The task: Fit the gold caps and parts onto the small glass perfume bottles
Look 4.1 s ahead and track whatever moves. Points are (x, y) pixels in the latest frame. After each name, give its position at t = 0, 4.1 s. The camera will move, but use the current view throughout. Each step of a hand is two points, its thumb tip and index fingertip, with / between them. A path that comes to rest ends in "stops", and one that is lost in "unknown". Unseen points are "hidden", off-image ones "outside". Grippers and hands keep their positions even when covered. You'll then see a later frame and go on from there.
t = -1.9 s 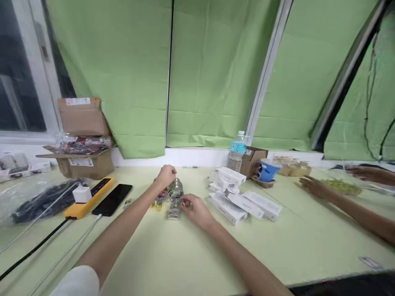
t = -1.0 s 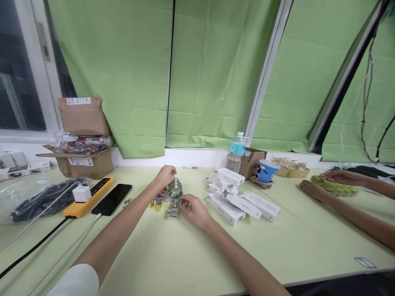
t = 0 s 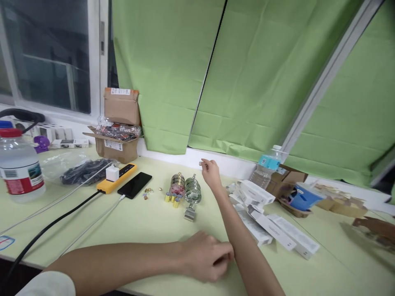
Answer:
tiny silver top piece: (201, 164) (195, 170)
right hand: (203, 163)/(202, 160) (193, 174)/(191, 171)

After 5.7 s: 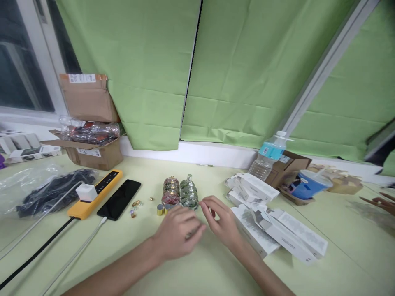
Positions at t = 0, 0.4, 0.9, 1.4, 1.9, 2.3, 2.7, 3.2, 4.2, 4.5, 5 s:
left hand: (202, 227)/(197, 232) (149, 192)/(148, 197) (139, 207)/(147, 203) (175, 184)/(178, 184) (193, 180)/(200, 182) (192, 181)/(197, 183) (190, 183)/(197, 184) (189, 183)/(197, 185) (190, 182)/(195, 186) (190, 182)/(194, 186) (188, 180)/(196, 180)
right hand: (205, 205)/(199, 209) (187, 231)/(183, 225) (183, 238)/(183, 227) (182, 235)/(182, 229) (180, 236)/(180, 234) (180, 236)/(181, 236) (180, 236)/(181, 235) (181, 235)/(181, 234) (184, 236)/(182, 229) (185, 234)/(182, 228) (187, 232)/(184, 224)

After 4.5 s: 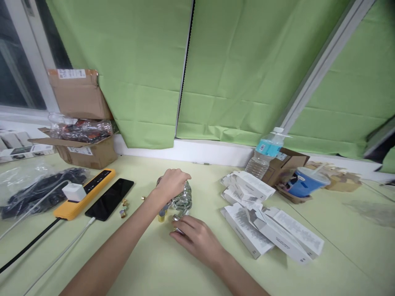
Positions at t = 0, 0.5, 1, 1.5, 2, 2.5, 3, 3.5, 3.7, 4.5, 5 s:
large silver metal clip: (179, 226) (180, 225) (180, 217) stops
left hand: (183, 182)/(186, 185) (180, 179)/(189, 179) (172, 160)/(175, 160) (158, 171)/(161, 169) (165, 169)/(170, 175) (166, 171)/(170, 177) (166, 171)/(170, 176) (164, 167)/(168, 174) (159, 156)/(164, 163) (141, 147)/(144, 151) (145, 150)/(148, 153)
right hand: (174, 236)/(172, 229) (176, 233)/(174, 225) (188, 177)/(188, 173) (183, 175)/(185, 173) (181, 178)/(181, 181) (183, 177)/(183, 184) (182, 179)/(183, 185) (143, 226)/(141, 229) (139, 231)/(136, 236) (117, 214)/(122, 206) (125, 212)/(121, 209)

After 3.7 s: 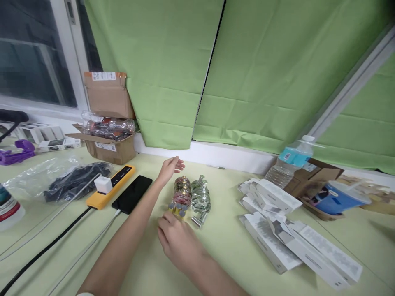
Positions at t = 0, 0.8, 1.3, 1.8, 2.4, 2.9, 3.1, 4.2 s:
left hand: (180, 157)/(183, 165) (163, 148)/(166, 152) (168, 151)/(170, 154) (168, 152)/(170, 156) (169, 152)/(171, 156) (170, 139)/(171, 143) (171, 142)/(172, 146) (171, 166)/(179, 172)
right hand: (162, 229)/(160, 233) (140, 210)/(144, 203) (147, 208)/(142, 206) (143, 205)/(142, 205) (141, 203)/(142, 203) (150, 231)/(153, 232) (146, 213)/(146, 215) (155, 240)/(150, 241)

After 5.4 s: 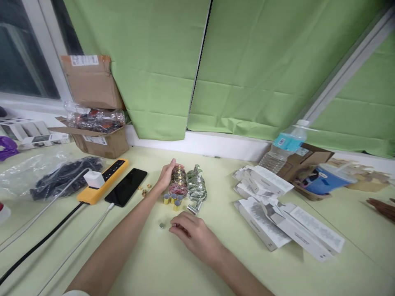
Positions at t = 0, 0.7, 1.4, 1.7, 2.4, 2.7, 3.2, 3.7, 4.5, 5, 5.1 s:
right hand: (172, 229)/(169, 227) (199, 174)/(198, 175) (201, 178)/(198, 179) (201, 178)/(197, 179) (201, 178)/(196, 181) (203, 180)/(197, 178) (194, 202)/(192, 201) (191, 210)/(193, 216) (207, 178)/(203, 175) (206, 181)/(200, 178) (206, 182)/(200, 177)

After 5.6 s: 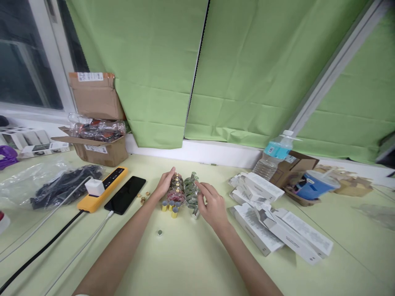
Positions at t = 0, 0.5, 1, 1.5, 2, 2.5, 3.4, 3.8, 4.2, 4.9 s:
small silver cap: (160, 232) (160, 232) (160, 232) (160, 232) (160, 232) (160, 232) (160, 232) (178, 203) (197, 189) (197, 188)
right hand: (203, 194)/(195, 183) (202, 195)/(194, 182) (201, 195)/(195, 183) (193, 200)/(207, 180) unknown

